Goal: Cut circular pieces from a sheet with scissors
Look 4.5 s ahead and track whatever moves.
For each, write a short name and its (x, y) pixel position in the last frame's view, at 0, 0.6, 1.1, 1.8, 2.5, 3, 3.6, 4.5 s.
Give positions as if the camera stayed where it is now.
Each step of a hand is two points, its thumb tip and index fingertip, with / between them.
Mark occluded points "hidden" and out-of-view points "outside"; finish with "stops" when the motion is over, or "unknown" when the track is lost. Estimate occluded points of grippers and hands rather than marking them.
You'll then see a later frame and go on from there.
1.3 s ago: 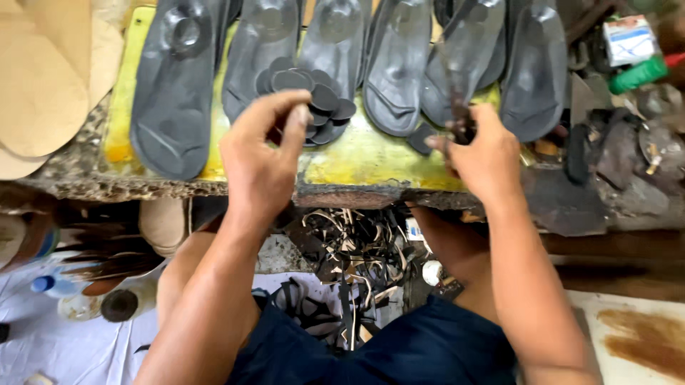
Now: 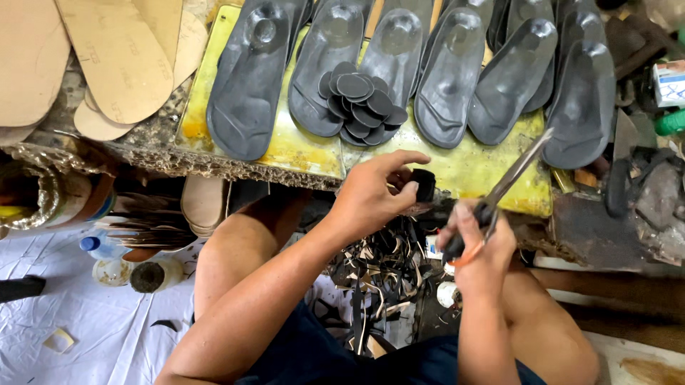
scissors with orange and black handles: (487, 206) (421, 210) (421, 212) (418, 214) (419, 218) (421, 217) stops
small black rubber piece: (422, 185) (408, 188) (407, 186) (407, 182) (408, 184) stops
left hand: (413, 185)/(425, 157) (408, 180)/(400, 166) (404, 178)/(400, 165) (412, 178)/(417, 153) (412, 186)/(408, 161) (412, 187)/(416, 165) stops
right hand: (450, 206)/(454, 207) (419, 227)/(394, 216) (425, 225)/(395, 225) (408, 232)/(391, 229) (413, 236)/(395, 235) (416, 244)/(396, 236) stops

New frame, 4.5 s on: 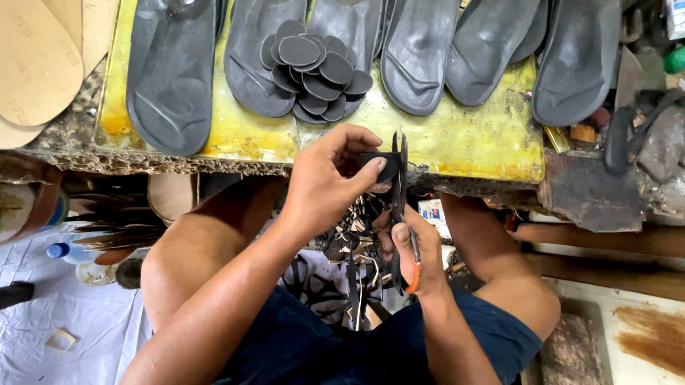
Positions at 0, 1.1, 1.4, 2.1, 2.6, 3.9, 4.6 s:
scissors with orange and black handles: (400, 200) (400, 203) (398, 205) (399, 206) (397, 200) (399, 207) (422, 220)
left hand: (380, 165)/(382, 144) (380, 168)/(373, 137) (376, 166)/(375, 142) (377, 169)/(381, 146) (383, 172)/(385, 153) (376, 174)/(372, 155) (370, 171)/(374, 147)
right hand: (391, 224)/(373, 224) (395, 225)/(375, 225) (392, 228)/(375, 230) (393, 228)/(375, 226) (390, 213)/(375, 217) (391, 228)/(378, 228) (407, 238)/(401, 237)

